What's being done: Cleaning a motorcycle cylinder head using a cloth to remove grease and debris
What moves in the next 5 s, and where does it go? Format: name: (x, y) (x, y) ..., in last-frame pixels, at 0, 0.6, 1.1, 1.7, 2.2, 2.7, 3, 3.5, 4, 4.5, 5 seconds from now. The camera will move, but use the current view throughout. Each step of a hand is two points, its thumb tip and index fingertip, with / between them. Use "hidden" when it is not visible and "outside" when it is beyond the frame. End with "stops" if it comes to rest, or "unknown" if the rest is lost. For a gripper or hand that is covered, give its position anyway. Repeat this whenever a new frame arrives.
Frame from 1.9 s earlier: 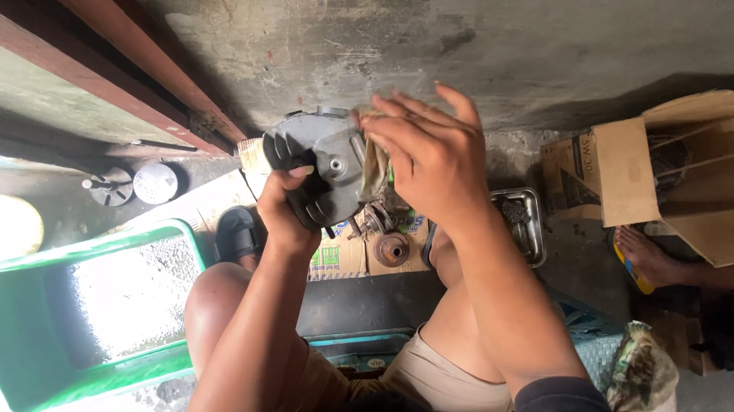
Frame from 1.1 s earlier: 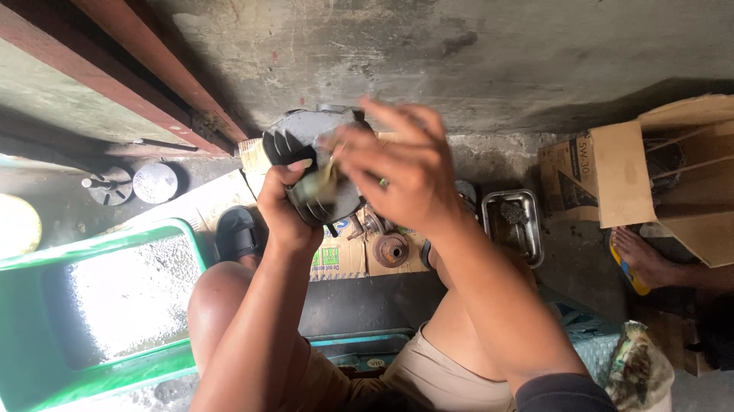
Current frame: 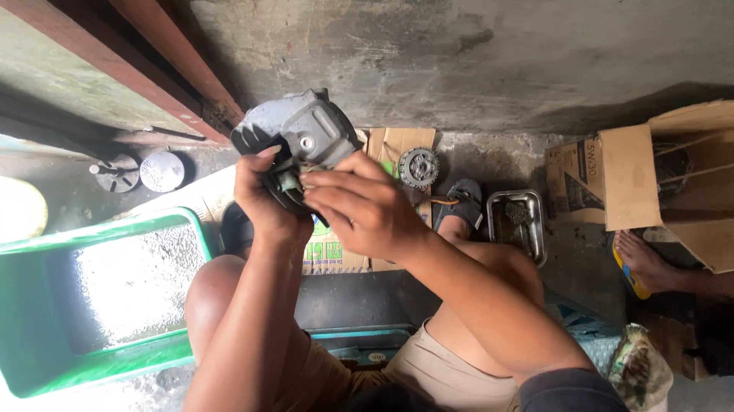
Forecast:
gray finned motorcycle cylinder head: (298, 147) (310, 152) (312, 150) (309, 150) (329, 164) (306, 152) (322, 161) (336, 177) (331, 173) (317, 160) (322, 165)
small stained beige cloth: (292, 181) (321, 168) (331, 157) (312, 171) (355, 124) (362, 121) (354, 133) (373, 115) (389, 109) (392, 137) (375, 109)
left hand: (260, 151)/(287, 156) (277, 155)/(293, 160) (282, 146)/(297, 155) (275, 152)/(294, 157) (298, 156)/(314, 149) (267, 155)/(281, 157) (286, 167)/(296, 155) (298, 187)/(318, 165) (290, 182)/(310, 155) (269, 171)/(292, 138) (275, 176)/(297, 147)
right hand: (314, 194)/(307, 199) (341, 174)/(332, 178) (362, 145)/(355, 146) (343, 175)/(325, 180) (381, 128)/(367, 115) (387, 142)/(379, 133) (385, 163)/(379, 130) (398, 122)/(392, 114) (384, 144)/(389, 141) (407, 148)/(411, 165) (391, 140)/(381, 135)

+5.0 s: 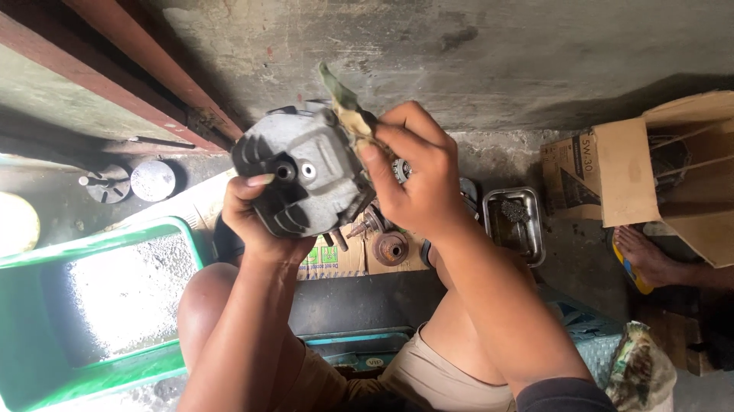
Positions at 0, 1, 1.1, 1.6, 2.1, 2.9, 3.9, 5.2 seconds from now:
gray finned motorcycle cylinder head: (304, 169) (284, 156) (284, 156) (271, 150) (291, 149) (272, 149) stops
small stained beige cloth: (349, 112) (351, 135) (327, 132) (323, 177) (336, 169) (320, 183) (325, 169) (315, 167)
left hand: (255, 182)/(278, 152) (228, 169)/(247, 164) (230, 168)/(247, 168) (215, 167)/(238, 175) (229, 170)/(254, 150) (213, 172)/(239, 170) (222, 167)/(241, 179) (231, 168)/(248, 177)
right hand: (366, 144)/(357, 139) (366, 168)/(353, 165) (350, 166)/(340, 164) (324, 194)/(314, 190) (349, 185)/(345, 186) (329, 191)/(339, 207) (319, 191)/(329, 197) (326, 176)/(329, 182)

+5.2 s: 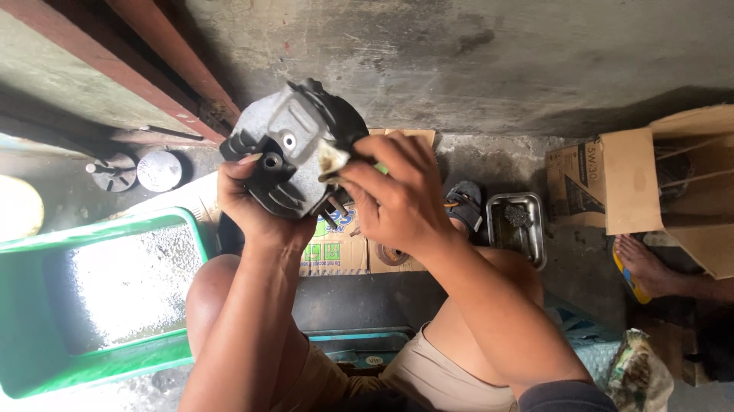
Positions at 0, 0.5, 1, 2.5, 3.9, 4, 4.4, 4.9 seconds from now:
gray finned motorcycle cylinder head: (292, 147) (312, 148) (304, 151) (305, 153) (301, 150) (300, 150) (302, 144) (298, 138)
small stained beige cloth: (331, 161) (428, 71) (355, 127) (376, 130) (373, 132) (376, 134) (442, 124) (363, 160)
left hand: (249, 159)/(264, 169) (257, 154)/(272, 155) (261, 154)/(276, 159) (268, 155)/(276, 157) (267, 153)/(278, 160) (267, 155)/(277, 160) (257, 150)/(270, 153) (258, 150)/(275, 124)
right hand: (342, 171)/(344, 177) (434, 115)/(430, 107) (346, 177)/(367, 149) (364, 166)/(343, 118) (363, 139)/(348, 111) (369, 135)/(347, 106) (403, 147)/(395, 147) (331, 177)/(384, 160)

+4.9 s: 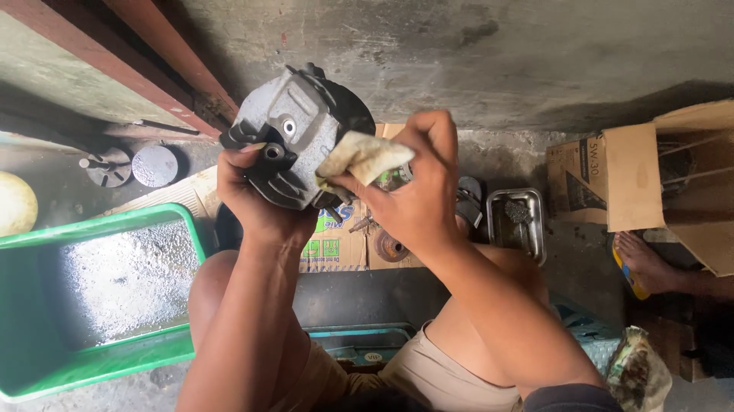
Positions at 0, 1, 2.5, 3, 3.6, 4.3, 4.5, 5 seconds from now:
gray finned motorcycle cylinder head: (295, 135) (283, 136) (265, 136) (276, 134) (267, 130) (262, 132) (257, 134) (250, 130)
small stained beige cloth: (362, 158) (332, 187) (307, 182) (355, 206) (345, 210) (309, 192) (298, 203) (343, 192)
left hand: (254, 148)/(271, 121) (247, 137)/(258, 148) (223, 139)/(240, 145) (232, 136)/(244, 146) (212, 132)/(228, 146) (227, 148)/(246, 147) (216, 147)/(232, 153) (204, 140)/(217, 151)
right hand: (329, 176)/(384, 159) (346, 196)/(349, 202) (329, 176)/(337, 221) (360, 179)/(368, 218) (367, 194)/(348, 185) (326, 182)/(311, 182) (326, 188)/(318, 190) (349, 182)/(340, 201)

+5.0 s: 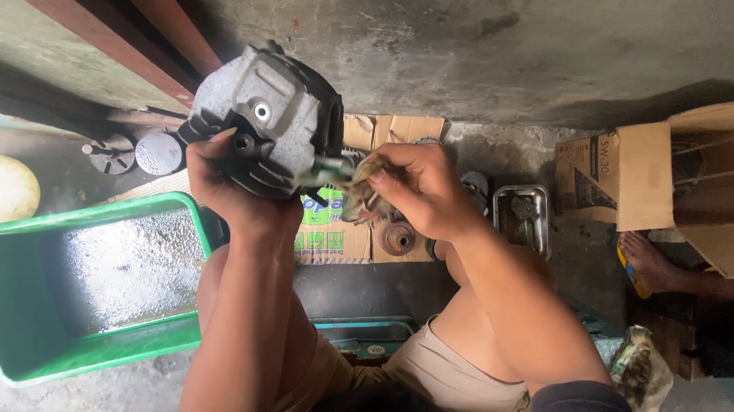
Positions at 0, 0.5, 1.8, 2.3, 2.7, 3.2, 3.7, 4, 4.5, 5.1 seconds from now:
gray finned motorcycle cylinder head: (264, 121) (281, 125) (291, 121) (287, 124) (297, 117) (304, 110) (301, 108) (292, 108) (288, 114) (285, 104)
small stained beige cloth: (359, 188) (347, 205) (343, 177) (359, 173) (374, 169) (384, 157) (359, 153) (347, 163) (341, 167) (392, 131)
left hand: (217, 130)/(229, 142) (249, 140)/(261, 140) (253, 130)/(265, 131) (251, 133)/(261, 136) (247, 123)/(264, 125) (246, 125)/(284, 94) (223, 137)/(262, 116) (223, 133)/(256, 111) (220, 140)/(247, 118) (225, 141)/(264, 100)
right hand: (366, 177)/(355, 197) (351, 184)/(339, 197) (349, 174)/(344, 179) (353, 168)/(340, 189) (393, 151)/(376, 179) (408, 149)/(398, 147) (335, 194)/(325, 185) (334, 196)/(317, 194) (322, 196)/(317, 189) (406, 153)/(400, 139)

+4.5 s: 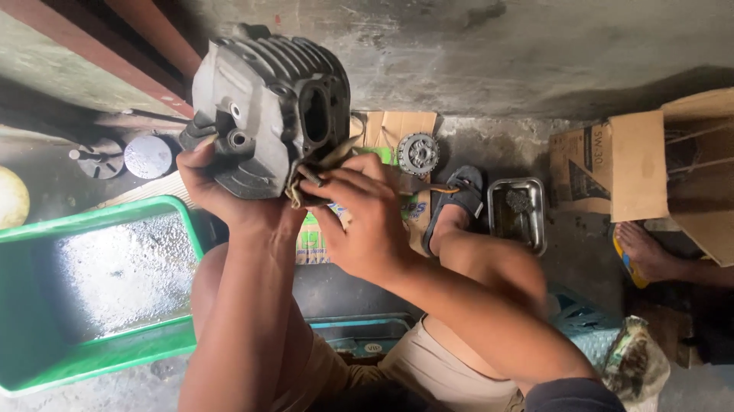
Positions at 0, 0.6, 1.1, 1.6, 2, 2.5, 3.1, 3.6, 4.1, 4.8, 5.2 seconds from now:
gray finned motorcycle cylinder head: (268, 110) (265, 100) (275, 111) (263, 106) (263, 102) (265, 99) (261, 101) (320, 110) (371, 143) (380, 136) (369, 130)
small stained beige cloth: (325, 164) (373, 125) (318, 178) (320, 163) (319, 158) (327, 150) (329, 167) (352, 165) (369, 179) (387, 194) (373, 195)
left hand: (198, 139)/(227, 116) (203, 140)/(243, 96) (213, 146)/(235, 114) (201, 145)/(223, 110) (204, 141)/(229, 105) (204, 140)/(222, 106) (199, 139)/(229, 94) (262, 124)/(284, 118) (383, 170)/(314, 126) (386, 189)/(361, 166) (381, 187)/(358, 161)
right hand: (306, 194)/(301, 187) (388, 147)/(382, 132) (317, 189)/(326, 197) (316, 199)/(301, 186) (312, 194)/(310, 171) (309, 201)/(295, 159) (333, 175)/(333, 173) (356, 148)/(361, 172) (384, 140)/(395, 167) (404, 124)/(410, 158) (393, 127)/(398, 164)

